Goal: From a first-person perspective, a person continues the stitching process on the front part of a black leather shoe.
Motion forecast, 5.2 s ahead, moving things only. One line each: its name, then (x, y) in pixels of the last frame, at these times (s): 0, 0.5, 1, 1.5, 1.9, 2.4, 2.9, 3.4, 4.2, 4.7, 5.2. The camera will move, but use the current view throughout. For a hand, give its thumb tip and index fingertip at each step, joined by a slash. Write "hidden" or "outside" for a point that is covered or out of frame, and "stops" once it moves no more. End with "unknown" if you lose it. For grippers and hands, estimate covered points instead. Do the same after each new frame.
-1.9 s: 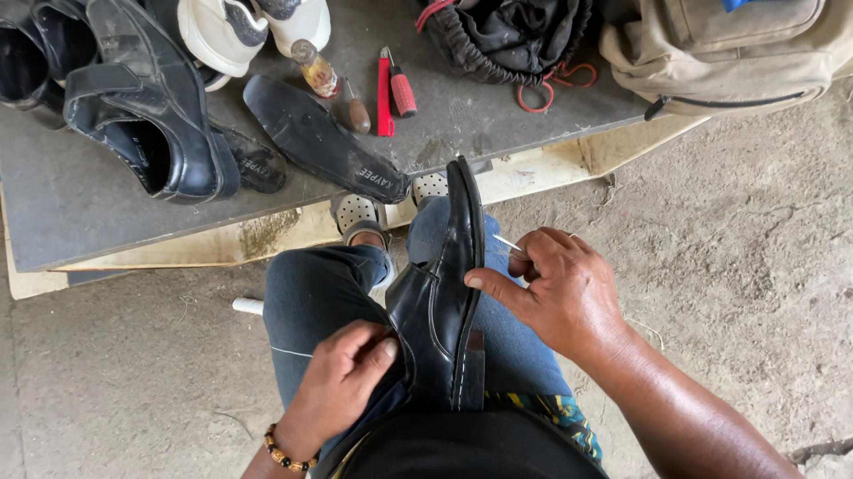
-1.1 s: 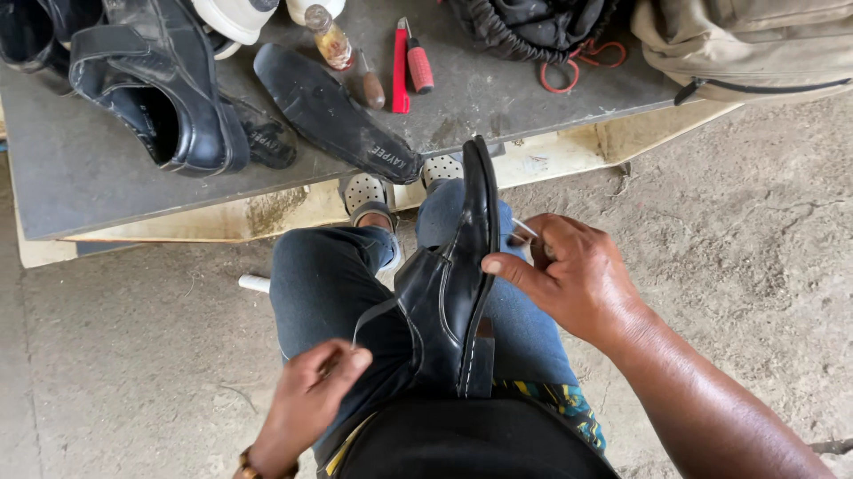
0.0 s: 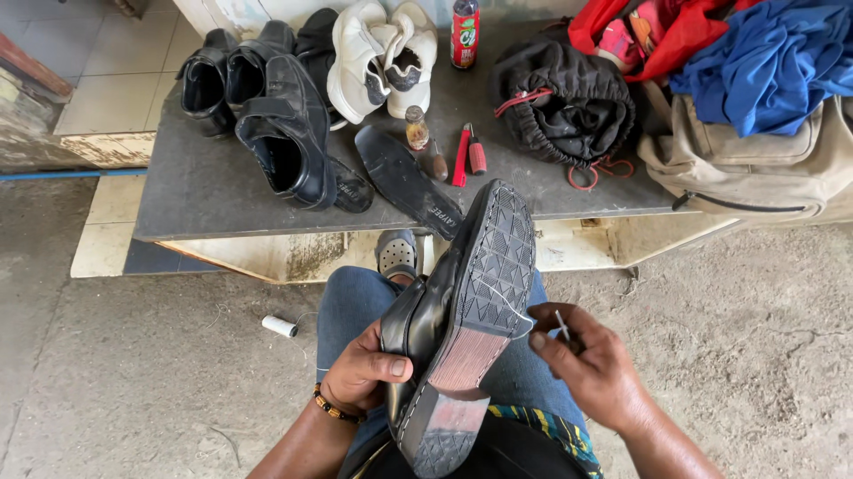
black leather shoe: (460, 326) (436, 319) (453, 319) (457, 330) (501, 296) (452, 328) (443, 323) (447, 319) (422, 308) (418, 296) (417, 307)
wooden-handled stitching awl: (568, 338) (552, 352) (536, 366) (538, 359) (578, 348) (555, 295) (501, 149) (495, 145) stops
white stitching thread: (507, 303) (507, 303) (426, 354) (404, 354) (376, 320) (336, 344) (336, 344) (338, 343) (440, 276) (318, 330) (329, 359)
left hand: (409, 378)/(431, 338) (461, 381)/(475, 354) (431, 385)/(430, 362) (381, 394)/(386, 401) (304, 341)/(300, 338) (457, 359)/(425, 305) (465, 367)/(438, 325) (417, 327)/(425, 312) (404, 244)/(392, 236) (444, 362)/(456, 326) (448, 351)/(455, 314)
right hand: (539, 348)/(530, 323) (476, 436)/(483, 330) (535, 303)/(499, 332) (545, 314)/(509, 349) (597, 310)/(548, 320) (541, 308)/(536, 301) (501, 174)/(512, 146) (468, 190)/(468, 184) (452, 346)/(455, 293) (464, 310)/(462, 289) (464, 303)/(436, 277)

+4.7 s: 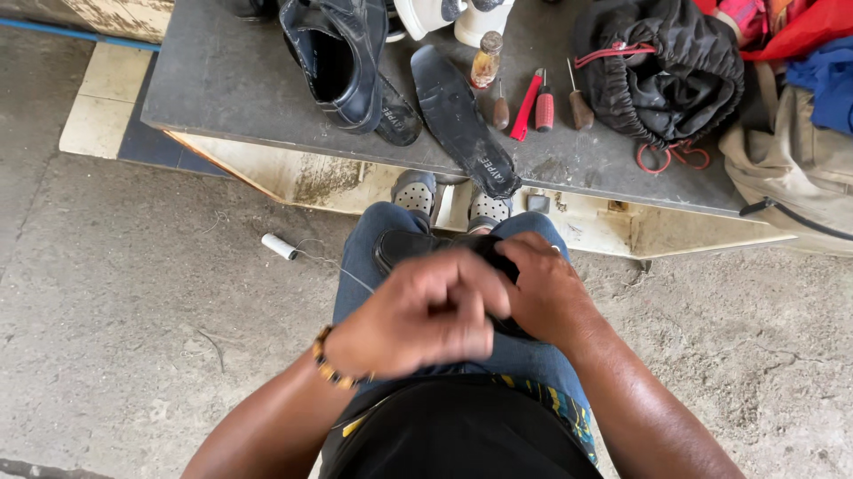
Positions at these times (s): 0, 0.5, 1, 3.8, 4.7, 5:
black leather shoe: (446, 255) (449, 269) (457, 279) (430, 246) (453, 250) (452, 242)
red utility knife: (526, 105) (526, 105) (526, 105) (526, 105) (526, 105) (527, 81)
white stitching thread: (355, 278) (351, 305) (463, 308) hidden (356, 295) (356, 286)
left hand: (494, 344)/(511, 306) (482, 324)/(493, 286) (436, 298)/(430, 283) (473, 270)/(475, 261) (465, 278)/(486, 269) (471, 274)/(492, 271)
right hand: (494, 279)/(494, 257) (501, 275)/(474, 241) (510, 269)/(469, 244) (486, 237)/(470, 228) (515, 142)/(525, 121) (505, 136)/(516, 132)

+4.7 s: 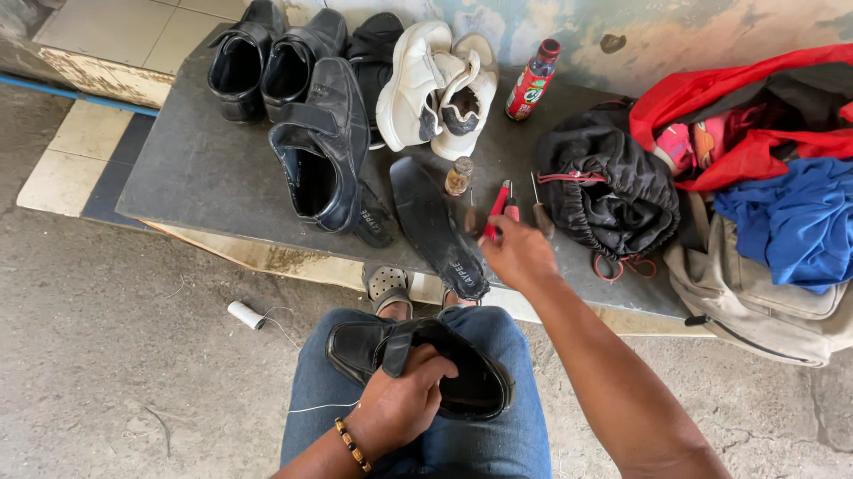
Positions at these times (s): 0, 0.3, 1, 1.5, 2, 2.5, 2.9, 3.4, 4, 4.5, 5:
black leather shoe: (424, 359) (422, 356) (422, 366) (413, 361) (401, 359) (406, 358) (405, 358) (403, 356) (413, 359) (429, 368) (441, 388)
red utility knife: (497, 210) (496, 198) (508, 302) (452, 372) (421, 359) (427, 356) hidden hidden hidden (485, 377) (514, 316)
white stitching thread: (323, 407) (323, 403) (308, 404) (310, 399) (312, 399) (314, 400) (314, 396) (388, 376) (306, 349) (293, 347) (281, 345)
left hand: (434, 389)/(455, 382) (440, 392)/(461, 390) (418, 409)/(419, 409) (423, 403)/(416, 407) (420, 408)/(415, 409) (417, 404)/(417, 399) (419, 410)/(418, 403) (382, 412)/(362, 415) (282, 387)/(270, 425) (376, 357)/(360, 323) (378, 376)/(365, 353)
right hand: (485, 247)/(494, 225) (475, 241)/(486, 236) (531, 334)/(510, 315) (474, 384)/(470, 365) (448, 379)/(439, 357) (450, 374)/(456, 372) (449, 376)/(453, 375) (446, 371)/(435, 363) (455, 374)/(457, 375) (509, 392)/(493, 380) (528, 347)/(522, 349)

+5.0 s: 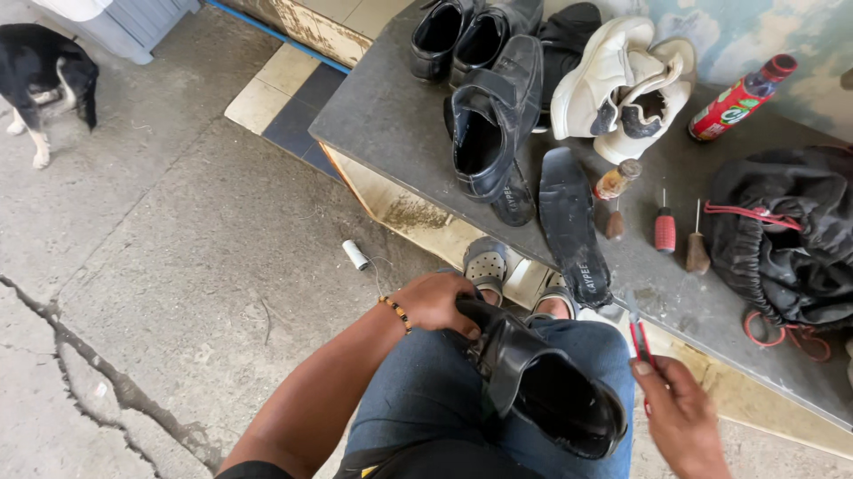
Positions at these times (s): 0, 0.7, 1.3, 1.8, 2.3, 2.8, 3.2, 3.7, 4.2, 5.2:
black leather shoe: (536, 379) (513, 395) (500, 382) (479, 370) (484, 390) (489, 392) (489, 382) (492, 379) (475, 373) (583, 382)
red utility knife: (638, 339) (582, 327) (566, 325) (545, 314) (511, 396) (483, 412) (591, 369) (649, 250) stops
white stitching thread: (377, 277) (377, 277) (377, 277) (377, 277) (468, 284) (470, 298) (431, 293) (418, 317) (426, 323) (434, 364)
left hand: (479, 343)/(470, 320) (498, 352)/(479, 333) (482, 348)/(478, 343) (482, 353)/(466, 354) (461, 355)/(447, 371) (466, 356)/(456, 372) (452, 346)/(444, 360) (446, 348)/(434, 366) (426, 315)/(418, 343) (545, 435)/(523, 430)
right hand: (641, 377)/(631, 378) (582, 348)/(591, 336) (552, 330)/(561, 318) (502, 306)/(504, 296) (529, 424)/(525, 390) (504, 432)/(494, 403) (603, 395)/(609, 370) (642, 277)/(659, 266) (521, 420)/(519, 344) (579, 466)/(614, 422)

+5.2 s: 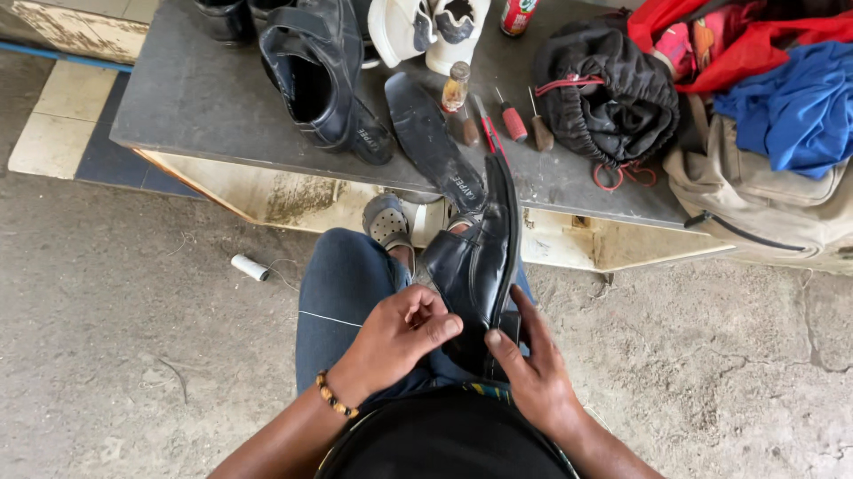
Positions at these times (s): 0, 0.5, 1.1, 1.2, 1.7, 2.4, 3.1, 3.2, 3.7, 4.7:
black leather shoe: (477, 273) (473, 298) (484, 271) (483, 274) (490, 297) (499, 295) (509, 275) (506, 273) (506, 270) (509, 266)
wooden-handled stitching awl: (541, 130) (541, 130) (552, 127) (551, 129) (588, 250) (577, 302) (576, 287) (573, 280) (571, 271) (577, 276)
left hand: (458, 329)/(440, 335) (478, 338)/(482, 325) (486, 330)/(496, 319) (485, 333)/(495, 325) (468, 348)/(475, 320) (469, 365)/(426, 370) (498, 284)/(485, 258) (494, 286)/(483, 258) (498, 288)/(485, 259) (544, 295)/(523, 266)
right hand: (498, 343)/(516, 297) (555, 263)/(552, 258) (533, 152)/(549, 129) (543, 149)/(553, 128) (600, 267)/(579, 256) (578, 316)/(555, 306) (564, 305)/(545, 278) (557, 299)/(539, 273) (553, 289)/(534, 266) (582, 295)/(543, 287)

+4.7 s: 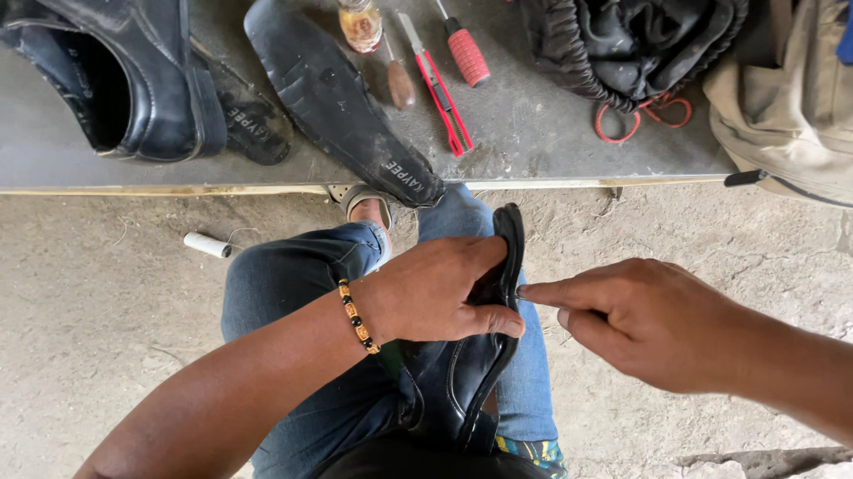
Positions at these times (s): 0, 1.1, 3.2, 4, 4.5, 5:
black leather shoe: (460, 349) outside outside outside outside (460, 359)
wooden-handled stitching awl: (566, 306) (580, 313) hidden (588, 315) (567, 322) (556, 294)
white stitching thread: (243, 233) (223, 421) hidden (441, 296) (483, 368) (275, 339)
left hand: (521, 339)/(495, 284) (550, 312)/(541, 329) unknown
right hand: (574, 323)/(524, 304) (554, 335)/(539, 317) unknown

